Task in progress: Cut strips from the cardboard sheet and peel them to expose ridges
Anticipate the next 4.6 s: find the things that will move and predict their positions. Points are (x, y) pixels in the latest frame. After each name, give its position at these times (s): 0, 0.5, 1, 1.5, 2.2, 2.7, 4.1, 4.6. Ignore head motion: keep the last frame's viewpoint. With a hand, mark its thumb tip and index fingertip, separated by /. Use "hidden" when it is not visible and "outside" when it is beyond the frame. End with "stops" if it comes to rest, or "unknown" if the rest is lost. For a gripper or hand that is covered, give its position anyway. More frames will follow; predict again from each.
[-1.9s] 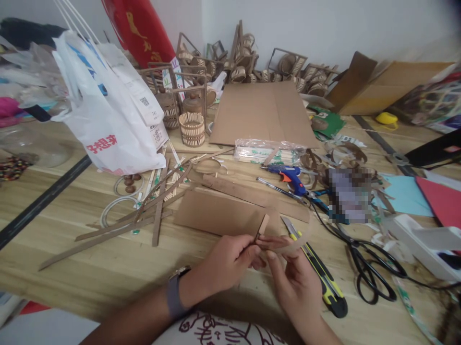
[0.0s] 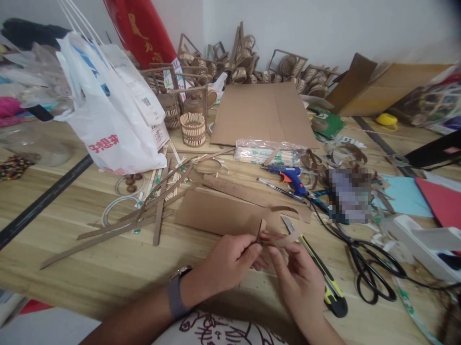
curly brown paper liner strip: (297, 231) (299, 246) (297, 233) (288, 227) (294, 230) (295, 234) (300, 233) (303, 229)
left hand: (263, 246)/(266, 259) (261, 251)/(264, 261) (251, 254)/(251, 266) (256, 245)/(255, 261) (263, 247)/(262, 262) (257, 247)/(257, 264) (257, 243)/(257, 257) (259, 246)/(257, 261)
right hand: (269, 248)/(267, 244) (265, 254)/(261, 250) (266, 252)/(263, 253) (258, 249)/(255, 246) (265, 246)/(260, 241) (264, 246)/(261, 240) (259, 248)/(258, 239) (270, 243)/(266, 240)

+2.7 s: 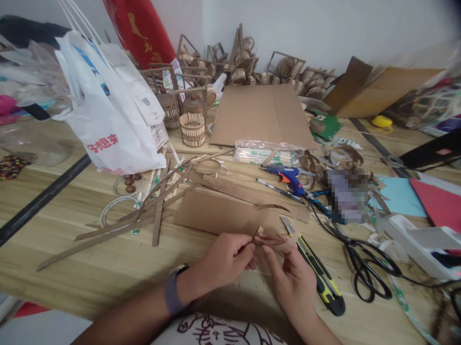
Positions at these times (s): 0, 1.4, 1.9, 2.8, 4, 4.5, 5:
curly brown paper liner strip: (294, 234) (299, 233) (302, 229) (302, 225) (280, 206) hidden hidden
left hand: (256, 247)/(257, 264) (257, 243)/(257, 257) (259, 246)/(256, 261) (262, 250)/(258, 269) stops
right hand: (263, 246)/(260, 240) (259, 248)/(257, 239) (270, 243)/(265, 240) (277, 240)/(272, 242) (272, 229)/(269, 233) unknown

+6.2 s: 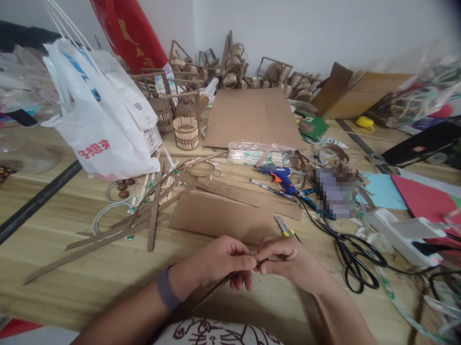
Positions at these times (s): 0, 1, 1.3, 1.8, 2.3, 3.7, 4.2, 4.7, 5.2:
narrow corrugated cardboard strip: (230, 274) (229, 267) (227, 264) (226, 265) (228, 265) (223, 272) (224, 272) (226, 266) (226, 267)
left hand: (263, 260)/(250, 277) (260, 248)/(251, 263) (255, 239)/(247, 257) (255, 243)/(248, 258) (255, 240)/(248, 255) (256, 251)/(246, 260) (258, 249)/(247, 260) (255, 240)/(250, 255) (256, 243)/(248, 255)
right hand: (256, 271)/(251, 268) (248, 250)/(252, 257) (256, 243)/(250, 242) (253, 245)/(246, 244) (252, 239)/(244, 243) (244, 254)/(250, 260) (247, 252)/(241, 253) (250, 242)/(240, 244) (249, 246)/(238, 241)

